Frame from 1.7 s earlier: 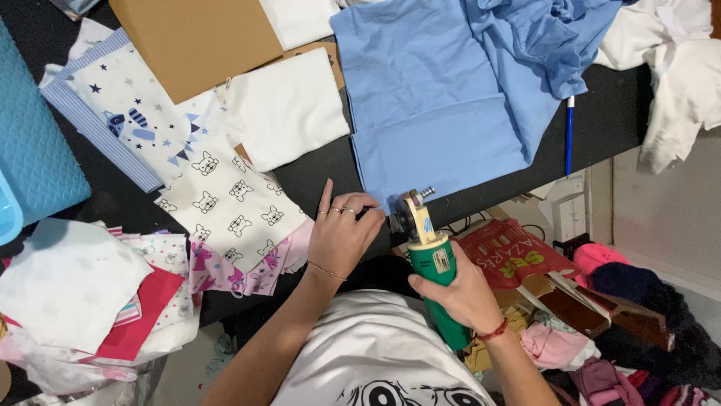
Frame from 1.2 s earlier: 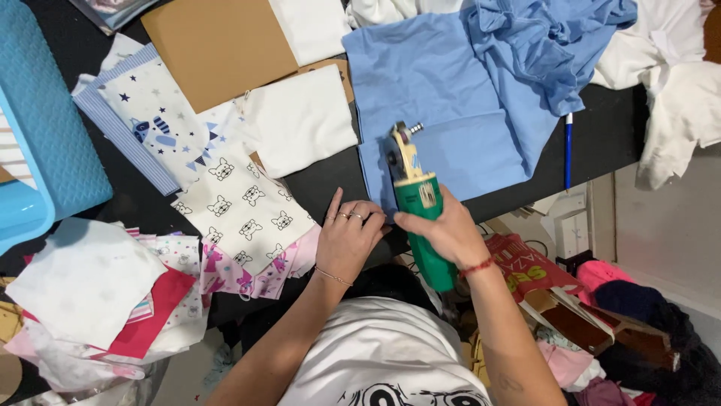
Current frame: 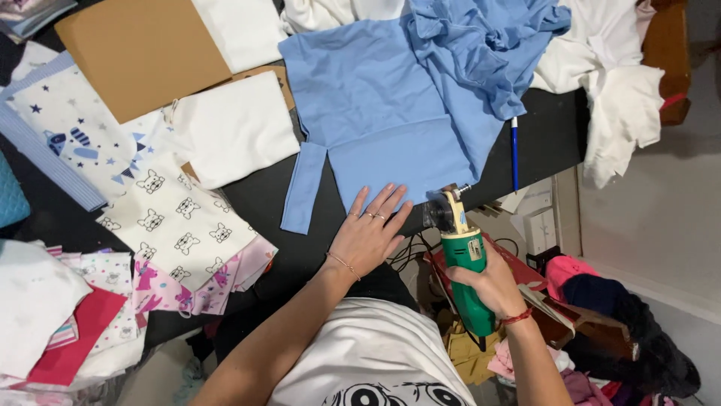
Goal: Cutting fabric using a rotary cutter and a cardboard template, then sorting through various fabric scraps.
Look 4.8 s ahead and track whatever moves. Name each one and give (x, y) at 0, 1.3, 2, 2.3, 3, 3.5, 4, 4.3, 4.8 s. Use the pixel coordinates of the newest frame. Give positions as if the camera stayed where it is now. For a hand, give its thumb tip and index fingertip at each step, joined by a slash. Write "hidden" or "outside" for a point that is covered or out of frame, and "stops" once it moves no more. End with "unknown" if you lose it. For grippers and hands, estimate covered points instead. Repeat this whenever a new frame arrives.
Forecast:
green electric rotary cutter: (464, 255) (478, 124) (436, 118) (395, 127) (414, 124) (375, 137) (477, 143) (508, 118) (485, 117)
large blue cloth: (411, 96) (428, 68) (422, 63) stops
left hand: (404, 235)/(413, 201) (405, 226)/(408, 208) (402, 226)/(406, 209) (395, 227)/(404, 210) (401, 224)/(405, 215) (401, 224)/(407, 216) (356, 199)/(361, 194) (347, 208)/(344, 161) (338, 178)/(342, 169)
right hand: (442, 274)/(458, 255) (495, 159)/(475, 120) (464, 142)/(432, 111) (426, 150)/(395, 119) (441, 147)/(412, 114) (407, 158)/(374, 126) (484, 182)/(473, 130) (493, 145)/(526, 102) (468, 132)/(492, 96)

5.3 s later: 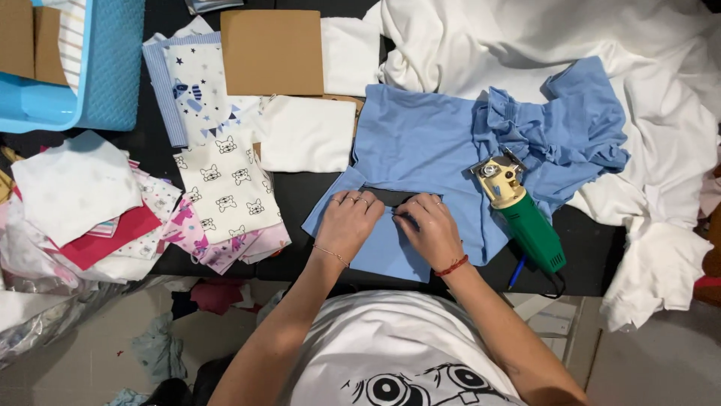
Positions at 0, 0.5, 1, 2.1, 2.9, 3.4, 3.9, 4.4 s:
blue fabric rectangle: (389, 246) (386, 245) (386, 247) (391, 239) (399, 225) (299, 193) (270, 202) (270, 202)
folded blue fabric piece: hidden hidden hidden hidden (389, 277) (413, 306) (403, 252) (384, 243)
left hand: (379, 208)/(373, 211) (385, 211)/(375, 212) (384, 217)/(379, 220) (388, 227)/(386, 232) (371, 199)/(371, 204) (227, 201)/(238, 198) (356, 279)/(398, 239) (359, 251)/(352, 244)
right hand: (397, 217)/(400, 214) (398, 219)/(399, 220) (397, 221)/(398, 222) (400, 232)/(396, 231) (408, 288)/(411, 295) (452, 326)/(449, 314) (405, 317)/(399, 312) (378, 226)/(373, 215)

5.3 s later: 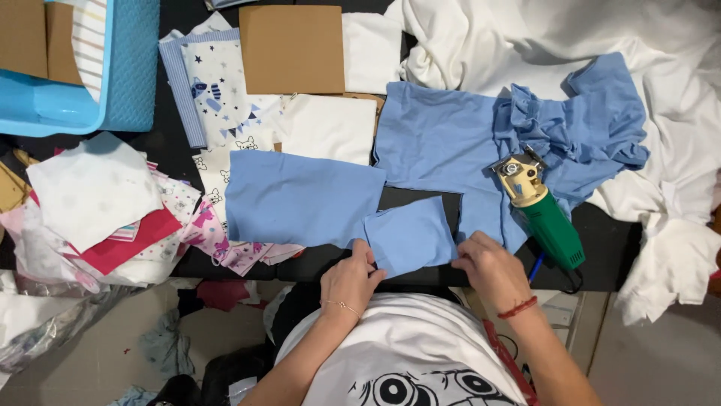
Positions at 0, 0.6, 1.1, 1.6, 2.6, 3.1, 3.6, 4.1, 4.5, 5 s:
folded blue fabric piece: (410, 236) (408, 240) (421, 245) (426, 198) (301, 179) (308, 172) (286, 177) (207, 147) hidden hidden
blue striped and star-print fabric pieces: (210, 88) (203, 86) (209, 82) (275, 126) (270, 181) (276, 191) (284, 184) (253, 183) (237, 32) outside
left hand: (383, 273)/(369, 264) (209, 127)/(169, 114) (215, 105)/(190, 115) (252, 159)/(233, 131) (276, 210)/(279, 199) (272, 215)/(269, 195) (246, 206)/(286, 187) (250, 171)/(254, 152) (66, 139)/(23, 98) (164, 225)/(174, 203)
right hand: (455, 264)/(462, 259) (428, 237)/(449, 229) (444, 241)/(458, 238) (448, 217)/(453, 189) (272, 230)/(288, 185) (297, 195)/(296, 177) (271, 219)/(292, 170) (252, 177)/(256, 158) (233, 43)/(240, 34) outside

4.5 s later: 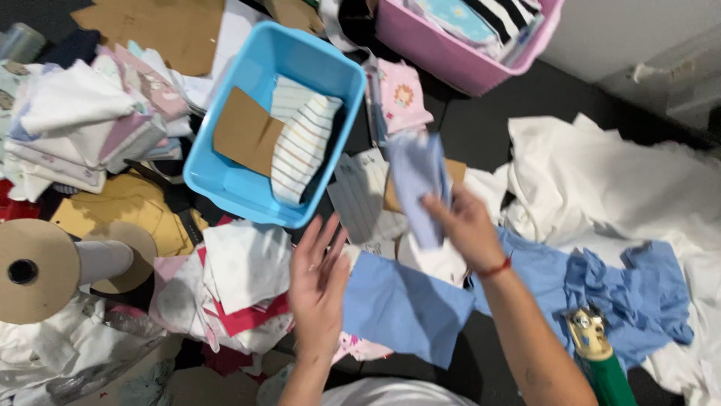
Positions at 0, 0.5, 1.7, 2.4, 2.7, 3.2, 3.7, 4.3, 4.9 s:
blue fabric rectangle: (406, 307) (406, 307) (390, 320) (458, 362) (472, 372) (477, 365) (444, 337) (431, 329) (396, 313)
blue striped and star-print fabric pieces: (420, 186) (406, 106) (406, 135) stops
left hand: (342, 259)/(317, 223) (332, 316)/(332, 295) (396, 404)/(408, 332) outside outside outside (432, 350)/(443, 333) (438, 367)/(446, 362) (396, 330)/(393, 334)
right hand: (427, 200)/(426, 190) (412, 113)/(421, 116) (450, 317)/(450, 294) outside outside/(505, 401) outside (484, 345)/(488, 336) (465, 354)/(479, 336) (482, 335)/(480, 310)

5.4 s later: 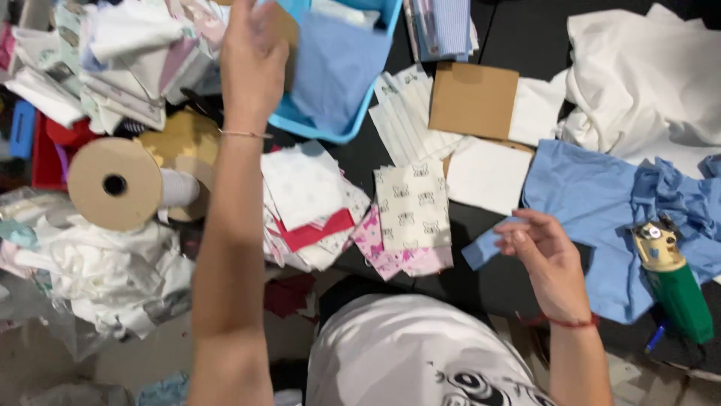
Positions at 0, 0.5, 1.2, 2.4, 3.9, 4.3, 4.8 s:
blue fabric rectangle: (336, 70) (336, 94) stops
white faintly patterned fabric piece: (304, 184) (304, 184) (304, 184) (440, 271) (499, 255) (481, 236) (476, 233)
left hand: (275, 46)/outside (305, 218)/(299, 206) (286, 195)/(290, 193) (394, 248)/(404, 252) (498, 304)/(539, 294) (481, 227)/(483, 218) (462, 224)/(461, 211)
right hand: (517, 234)/(515, 216) (476, 225)/(473, 213) (455, 239)/(450, 223) (461, 299)/(451, 250) (570, 307)/(566, 297) (538, 220)/(534, 220) (522, 202)/(531, 198)

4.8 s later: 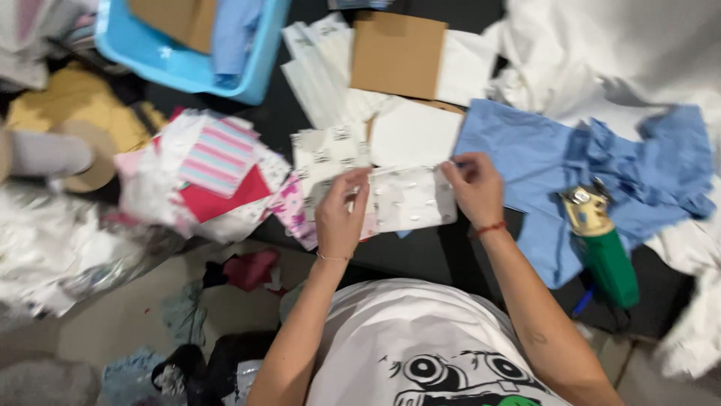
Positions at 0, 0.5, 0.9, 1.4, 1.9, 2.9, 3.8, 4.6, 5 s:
white faintly patterned fabric piece: (410, 198) (430, 193) stops
bunch of red, striped and patterned scraps: (221, 171) (217, 169) (210, 164) (194, 165) (205, 157) (196, 168) (202, 164) (200, 165) (195, 161)
left hand: (368, 186)/(366, 171) (236, 212)/(224, 188) (201, 183)/(191, 179) (151, 239)/(146, 242) (182, 227)/(183, 220) (195, 222)/(187, 205) (209, 212)/(185, 202) (175, 199)/(169, 203) (201, 198)/(189, 196)
right hand: (446, 164)/(457, 160) (372, 196)/(375, 188) (280, 213)/(276, 202) (195, 200)/(186, 188) (209, 166)/(213, 168) (184, 212)/(186, 192) (197, 184)/(200, 185) (199, 184)/(214, 192) (196, 185)/(213, 191)

